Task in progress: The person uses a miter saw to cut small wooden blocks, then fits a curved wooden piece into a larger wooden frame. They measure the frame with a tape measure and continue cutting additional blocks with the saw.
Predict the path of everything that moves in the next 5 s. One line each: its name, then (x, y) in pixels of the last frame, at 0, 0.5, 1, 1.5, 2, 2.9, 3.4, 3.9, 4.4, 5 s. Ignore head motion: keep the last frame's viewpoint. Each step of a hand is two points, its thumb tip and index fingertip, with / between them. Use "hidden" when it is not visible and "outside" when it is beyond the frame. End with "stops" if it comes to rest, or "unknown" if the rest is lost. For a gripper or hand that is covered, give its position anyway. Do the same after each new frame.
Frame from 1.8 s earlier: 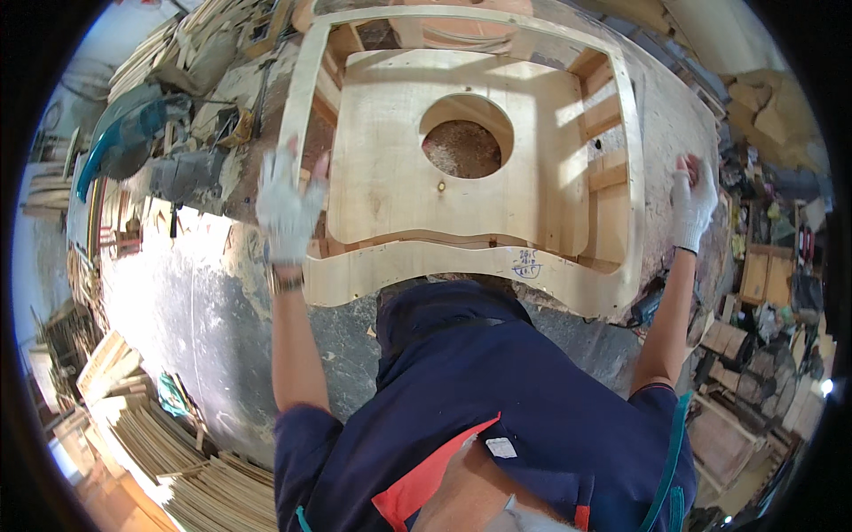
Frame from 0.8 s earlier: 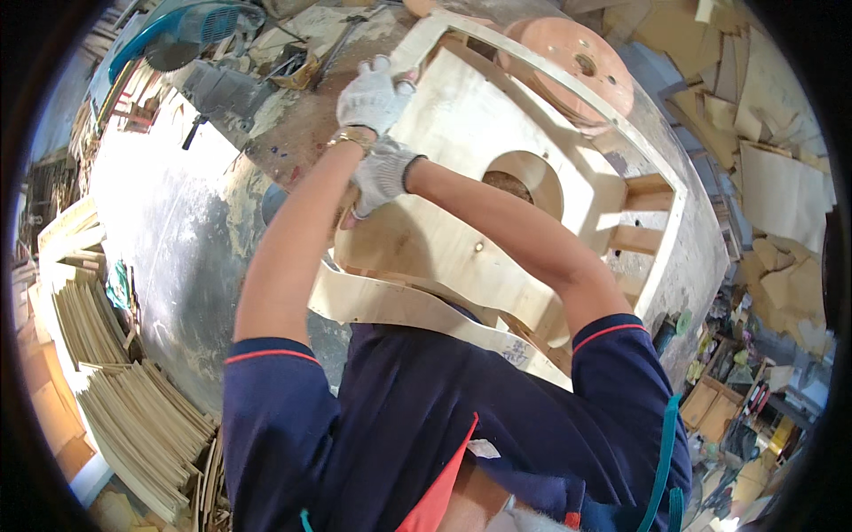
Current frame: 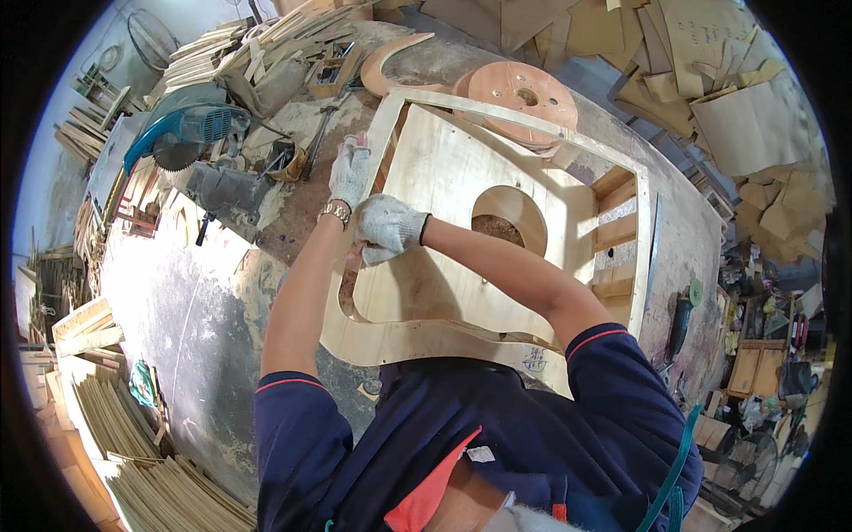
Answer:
plywood panel with round hole: (479, 223) (479, 223) (479, 223) (479, 223) (471, 236) (469, 239) (477, 234) (479, 236) (482, 234) (448, 234)
left hand: (361, 137)/(359, 138) (377, 137)/(369, 137) (384, 247)/(372, 210) (387, 272)/(361, 237) (367, 270)/(356, 238) (360, 254)/(350, 232) (379, 254)/(357, 254) (376, 252)/(355, 246) (370, 254)/(350, 242) (432, 382)/(391, 297)
right hand: (359, 259)/(374, 238) (367, 252)/(381, 241) (371, 254)/(367, 240) (483, 243)/(493, 240) (478, 280)/(488, 286) (456, 255)/(470, 259) (448, 258)/(469, 267) (446, 258)/(475, 272) (446, 252)/(467, 264) (459, 233)/(480, 255)

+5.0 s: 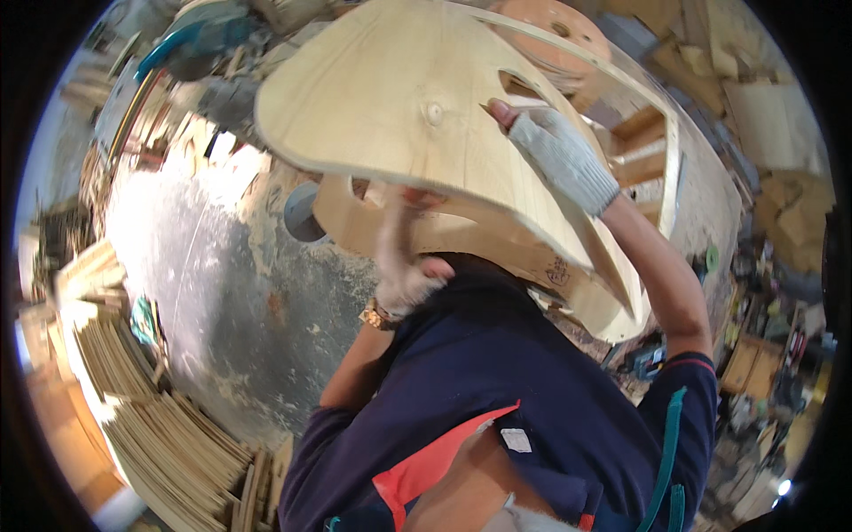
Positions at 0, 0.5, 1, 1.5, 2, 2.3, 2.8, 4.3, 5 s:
plywood panel with round hole: (473, 120) (274, 220) (257, 422) (180, 298) stops
pale wooden block: hidden hidden hidden hidden (497, 73) (497, 73) (496, 74) (190, 303) (158, 234)
short wooden block: hidden hidden hidden hidden (551, 127) (551, 127) (550, 127) (248, 305) (323, 139)
small wooden block: hidden hidden hidden hidden hidden hidden hidden (245, 318) (315, 145)
left hand: (447, 272)/(405, 182) (430, 287)/(413, 259) (283, 439)/(279, 433) (228, 305)/(223, 292) (441, 201)/(450, 164) (437, 197)/(442, 184) (486, 89)/(487, 69) (219, 310)/(215, 305) (165, 243)/(169, 243)
right hand: (487, 113)/(505, 148) (275, 274)/(268, 218) (280, 168)/(230, 133) (543, 76)/(533, 59) (546, 252)/(541, 229) (540, 268)/(528, 252) (551, 142)/(545, 116) (254, 321)/(263, 286) (326, 138)/(332, 143)

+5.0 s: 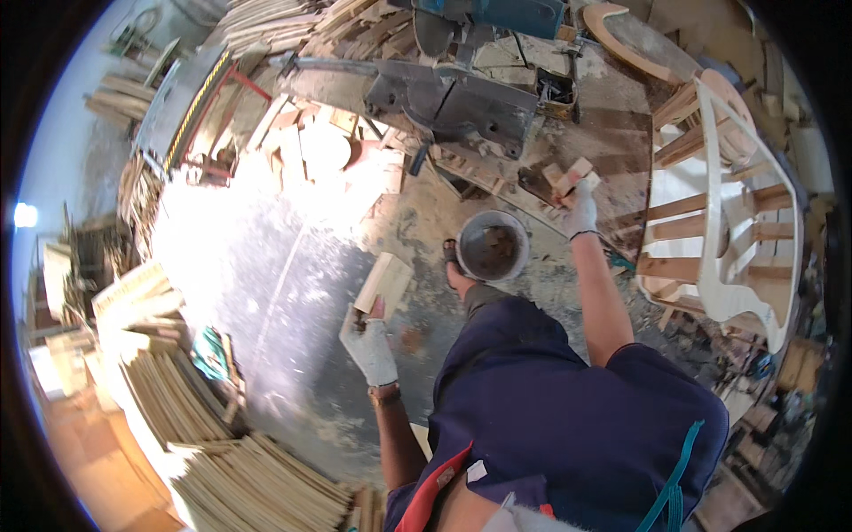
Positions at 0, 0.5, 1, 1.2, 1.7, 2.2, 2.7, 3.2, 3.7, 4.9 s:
pale wooden block: (382, 287) (393, 148) (434, 100) (437, 102) (439, 94) stops
short wooden block: (575, 177) (597, 172) hidden hidden hidden hidden hidden hidden hidden hidden
teal miter saw head: (486, 16) (486, 16) (486, 16) (486, 16) (477, 49) (491, 84) (494, 88) (499, 96) (502, 101) (508, 105)
left hand: (377, 297)/(375, 295) (390, 158)/(389, 177) (430, 117)/(424, 94) (434, 122)/(438, 101) (438, 111)/(438, 93) stops
right hand: (576, 177)/(568, 180) (607, 172)/(609, 193) (626, 109)/(642, 109) outside (485, 61)/(513, 62) (477, 127)/(502, 125) (477, 128)/(500, 130) (478, 139)/(500, 140) (480, 141)/(505, 138) (478, 139)/(503, 133)

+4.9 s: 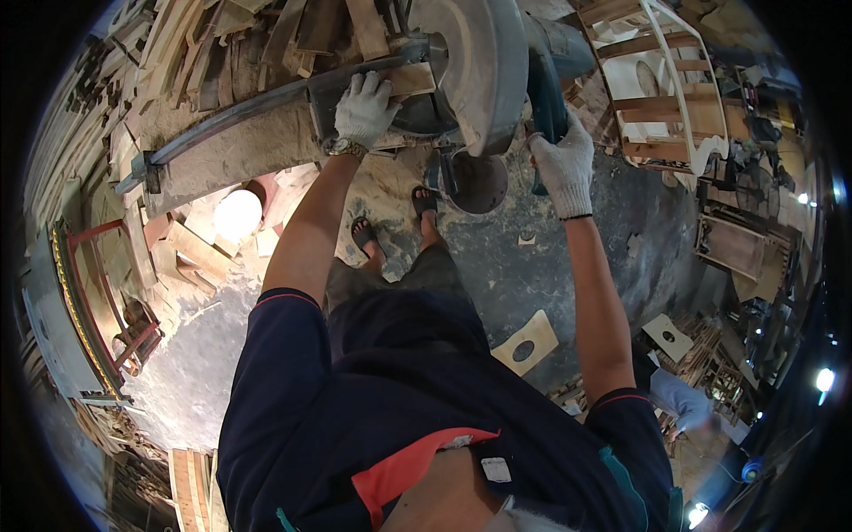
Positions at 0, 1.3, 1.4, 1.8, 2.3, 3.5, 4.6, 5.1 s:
pale wooden block: (409, 80) (409, 83) (409, 83) (410, 84) (409, 86) (327, 244) (356, 148) (391, 73)
short wooden block: hidden hidden hidden hidden hidden (571, 82) (396, 79) (402, 87)
teal miter saw head: (509, 72) (511, 78) (510, 78) (511, 81) (498, 92) outside stops
left hand: (398, 103)/(387, 84) (397, 107)/(389, 88) (397, 107)/(389, 87) (395, 107)/(390, 90) (396, 109)/(388, 92) (323, 258)/(295, 247) (340, 166)/(333, 158) (380, 79)/(378, 82)
right hand: (536, 136)/(545, 116) (533, 147)/(540, 133) (533, 149)/(539, 134) (529, 155)/(536, 136) (506, 159)/(519, 142) (572, 87)/(577, 94) (420, 94)/(425, 85) (423, 102)/(421, 81)

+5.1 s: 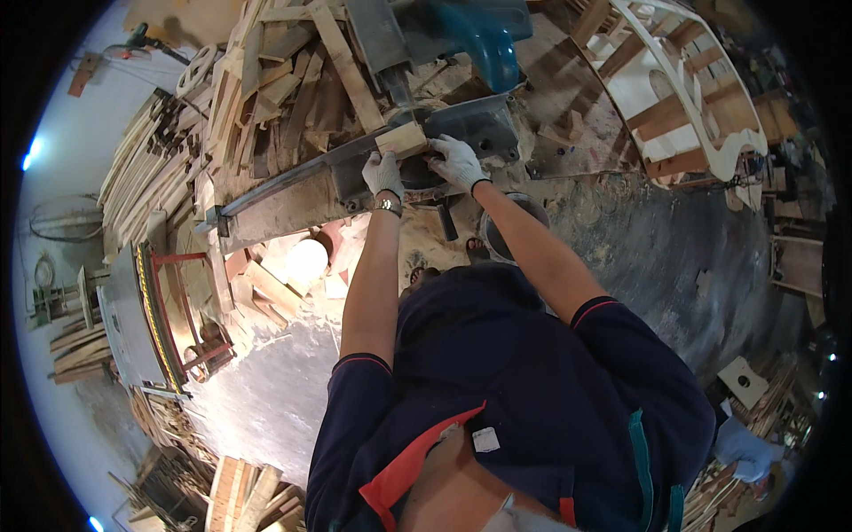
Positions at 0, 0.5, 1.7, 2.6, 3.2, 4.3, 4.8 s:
pale wooden block: (399, 138) (399, 137) (400, 137) (410, 132) (412, 132) (384, 143) (377, 145)
short wooden block: (411, 149) (409, 150) (411, 149) (427, 144) (429, 144) (395, 155) (388, 157)
left hand: (391, 145)/(391, 148) (388, 147)/(387, 153) (391, 142)/(387, 155) (403, 140)/(397, 149) (406, 138)/(399, 148) (372, 150)/(376, 158) (368, 150)/(368, 159)
right hand: (430, 160)/(428, 141) (425, 163)/(425, 139) (430, 161)/(426, 143) (449, 154)/(439, 130) (443, 157)/(436, 132) (417, 170)/(414, 152) (483, 137)/(482, 126)

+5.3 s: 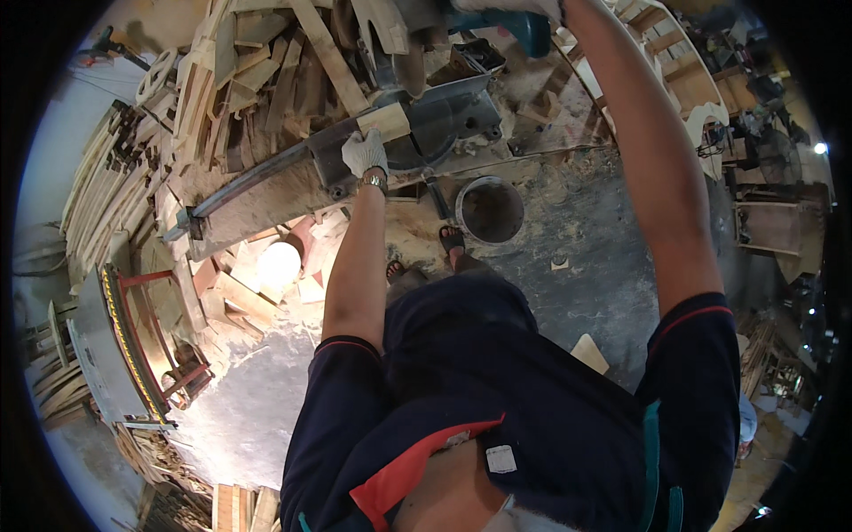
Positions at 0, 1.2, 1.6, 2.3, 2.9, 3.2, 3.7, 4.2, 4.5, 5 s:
pale wooden block: (382, 121) (381, 120) (381, 121) (382, 124) (373, 129) (380, 130) (455, 171) (403, 201) (373, 233) (380, 232)
short wooden block: (390, 133) (384, 136) (385, 136) (382, 136) (430, 153) (452, 163) (488, 179) (587, 106) stops
small wooden block: hidden hidden hidden hidden hidden hidden (534, 103) (534, 103) (541, 92) (378, 133)
teal miter saw head: (446, 20) (447, 88) (451, 93) (455, 107) (429, 55) (450, 6) (457, 9) stops
left hand: (369, 127)/(364, 145) (375, 127)/(369, 133) (377, 123)/(370, 131) (378, 127)/(370, 133) (368, 134)/(355, 140) (378, 148)/(345, 131) (458, 191)/(438, 171) (402, 209)/(390, 203) (373, 241)/(360, 233) (359, 239)/(352, 233)
right hand: (452, 1)/outside (486, 144)/(498, 116) (488, 146)/(497, 121) (487, 166)/(492, 135) (474, 64)/(470, 48) outside/(462, 18) (492, 158)/(469, 167) (563, 107)/(567, 120) (530, 100)/(537, 110) (395, 135)/(399, 120)

